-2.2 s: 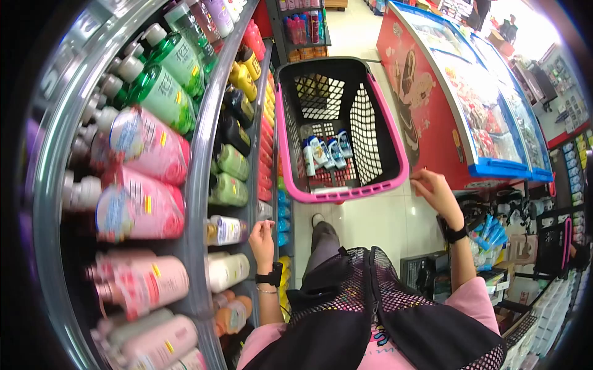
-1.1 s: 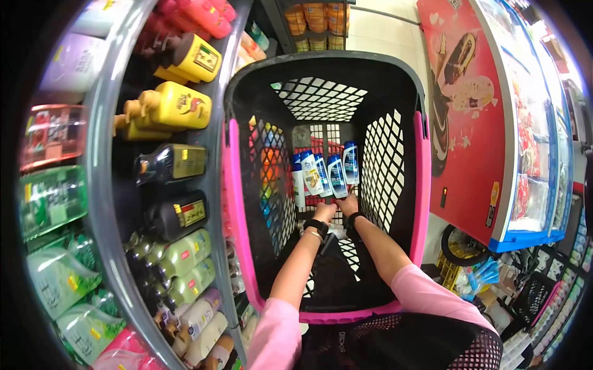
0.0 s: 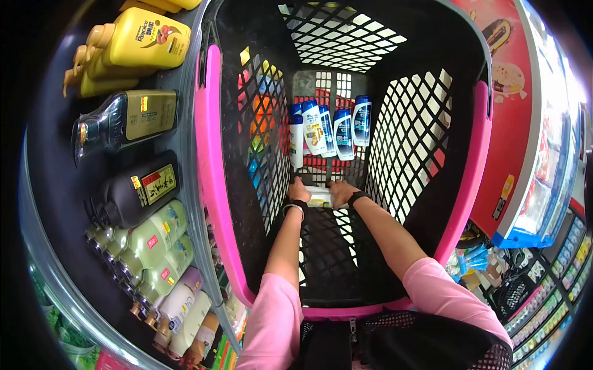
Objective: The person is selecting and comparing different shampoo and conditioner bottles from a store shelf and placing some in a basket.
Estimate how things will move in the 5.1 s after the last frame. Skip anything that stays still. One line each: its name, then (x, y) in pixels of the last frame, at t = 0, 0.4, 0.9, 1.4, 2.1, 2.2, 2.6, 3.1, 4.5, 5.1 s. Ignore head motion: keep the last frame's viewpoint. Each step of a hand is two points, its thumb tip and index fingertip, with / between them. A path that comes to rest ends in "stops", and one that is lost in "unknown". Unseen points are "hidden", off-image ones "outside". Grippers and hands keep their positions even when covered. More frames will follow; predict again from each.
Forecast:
white Pantene bottle with yellow label: (320, 201) (322, 202) (328, 203) (334, 206) (377, 323) (388, 322) outside outside outside outside
white Pantene bottle with teal label: (319, 191) (322, 194) (329, 195) (341, 201) (402, 308) (420, 316) outside outside outside outside
left hand: (304, 192)/(299, 179) (306, 191)/(303, 184) (318, 188)/(316, 181) (330, 216)/(334, 193) (359, 320)/(380, 283) (372, 337)/(391, 304) outside outside outside outside
right hand: (335, 211)/(331, 187) (345, 206)/(341, 192) (343, 213)/(341, 200) (353, 212)/(349, 203) (384, 354)/(383, 318) (419, 350)/(404, 316) outside outside outside outside

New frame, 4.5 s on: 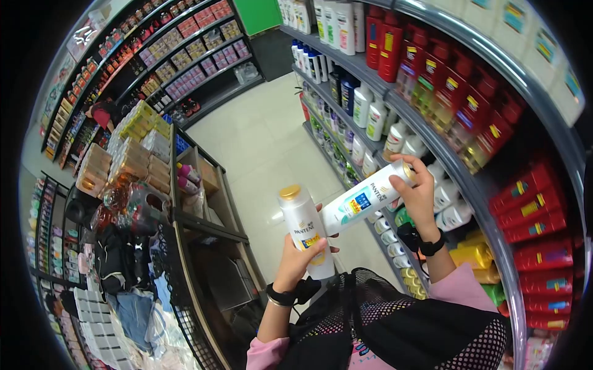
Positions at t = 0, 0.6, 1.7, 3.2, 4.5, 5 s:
white Pantene bottle with yellow label: (307, 232) (252, 113) (255, 42) (264, 24) (275, 4) (303, 9)
white Pantene bottle with teal label: (366, 197) (286, 90) (284, 37) (281, 20) (272, 39) (268, 40)
left hand: (328, 240)/(318, 208) (264, 119)/(267, 110) (252, 40)/(266, 47) (262, 29)/(276, 31) (270, 42)/(274, 39) (266, 42)/(270, 40)
right hand: (389, 179)/(393, 158) (282, 93)/(291, 85) (281, 36)/(287, 36) (277, 21)/(285, 17) (292, 10)/(301, 6) (317, 13)/(327, 11)

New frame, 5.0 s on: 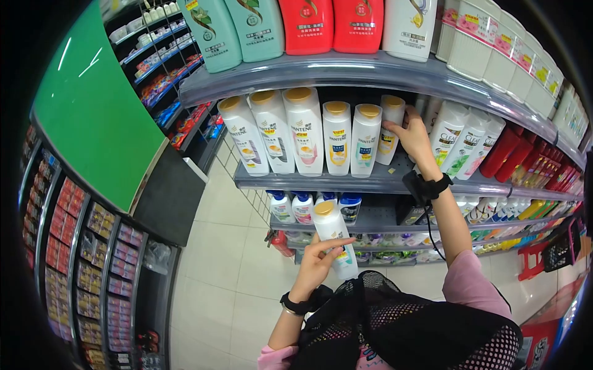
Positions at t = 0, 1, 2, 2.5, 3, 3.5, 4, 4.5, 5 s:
white Pantene bottle with yellow label: (389, 129) (340, 101) (333, 99) stops
white Pantene bottle with teal label: (335, 240) (344, 239) (346, 238) (358, 209) (386, 197) (408, 133) (380, 127) (366, 107) (363, 106)
left hand: (342, 250)/(349, 240) (348, 251)/(356, 242) (350, 249)/(357, 239) (357, 226)/(361, 226) (382, 212)/(388, 209) (360, 216)/(369, 208) (347, 226)/(356, 214) (348, 228)/(356, 217) (344, 231)/(349, 221)
right hand: (386, 125)/(396, 113) (351, 136)/(348, 127) (376, 109)/(366, 107) (374, 233)/(368, 209) (387, 218)/(384, 188) (404, 149)/(417, 130) (376, 144)/(383, 129) (368, 142)/(365, 130) (370, 150)/(362, 138)

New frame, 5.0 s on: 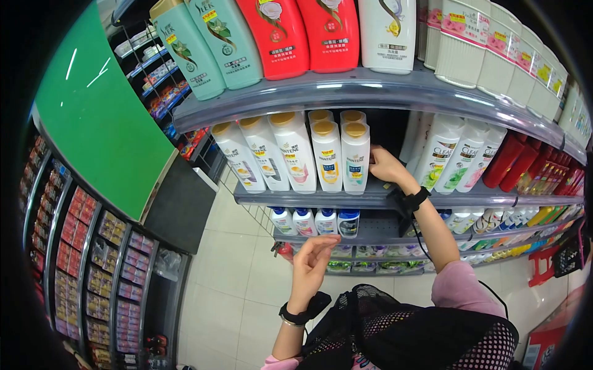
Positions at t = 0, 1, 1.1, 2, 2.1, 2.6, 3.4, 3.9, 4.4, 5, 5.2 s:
left hand: (330, 251)/(335, 241) (315, 259)/(318, 275) (320, 268)/(322, 284) (421, 344)/(419, 352) (445, 347)/(441, 356) (502, 354)/(494, 362) (551, 306)/(546, 314) unknown
right hand: (363, 166)/(355, 154) (445, 279)/(444, 276) (445, 289)/(445, 286) (489, 349)/(486, 348) (501, 356)/(495, 356) outside unknown

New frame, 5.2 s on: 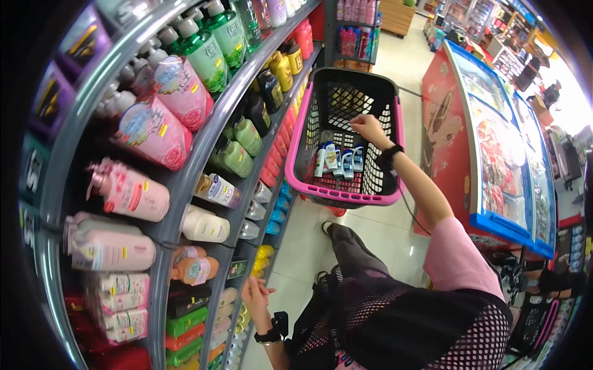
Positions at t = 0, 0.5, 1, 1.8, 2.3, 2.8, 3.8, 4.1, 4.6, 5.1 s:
Head & Shoulders bottle with blue label: (358, 160) (358, 160) (359, 166) (359, 167) (357, 174) (353, 195) (339, 144) (371, 131) (428, 249) (302, 361)
Head & Shoulders bottle with dark label: (347, 165) (347, 165) (347, 165) (347, 165) (347, 179) (344, 193) (328, 147) (360, 119) (373, 224) (299, 366)
left hand: (250, 278)/(262, 284) (252, 246)/(264, 250) (266, 228)/(275, 234) (330, 101)/(329, 102) (348, 170)/(340, 164) (349, 194)/(340, 186) (355, 156)/(352, 148) (366, 126)/(364, 118) (390, 239)/(391, 228) outside
right hand: (352, 124)/(352, 123) (347, 169)/(356, 163) (359, 158)/(355, 145) (350, 167)/(348, 149) (349, 165)/(349, 164) (351, 183)/(354, 177) (353, 143)/(355, 142) (371, 134)/(379, 126) (451, 230)/(443, 222) (295, 363)/(294, 358)

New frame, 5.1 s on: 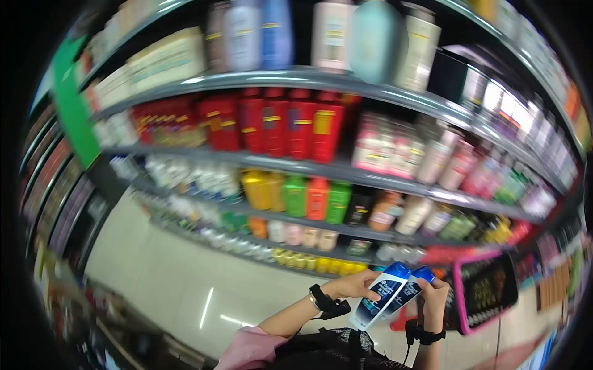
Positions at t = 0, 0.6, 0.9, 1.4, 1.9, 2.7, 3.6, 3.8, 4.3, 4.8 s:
Head & Shoulders bottle with blue label: (408, 290) (150, 225) (120, 205) (104, 181) (115, 181) hidden hidden hidden hidden hidden
Head & Shoulders bottle with dark label: (379, 296) (159, 270) (137, 244) (102, 215) (91, 211) (97, 198) (107, 196) (106, 195) (104, 190) (101, 184)
left hand: (379, 302)/(392, 287) (140, 268)/(147, 258) (123, 242)/(125, 232) (91, 205)/(96, 199) (82, 205)/(84, 201) (90, 191)/(91, 189) (99, 189)/(100, 187) (98, 187)/(99, 185) (96, 181)/(98, 180) (93, 177)/(95, 175)
right hand: (419, 281)/(419, 280) (150, 216)/(154, 216) (120, 210)/(121, 204) (103, 179)/(105, 177) (114, 181)/(116, 175) (149, 149)/(153, 144) unknown

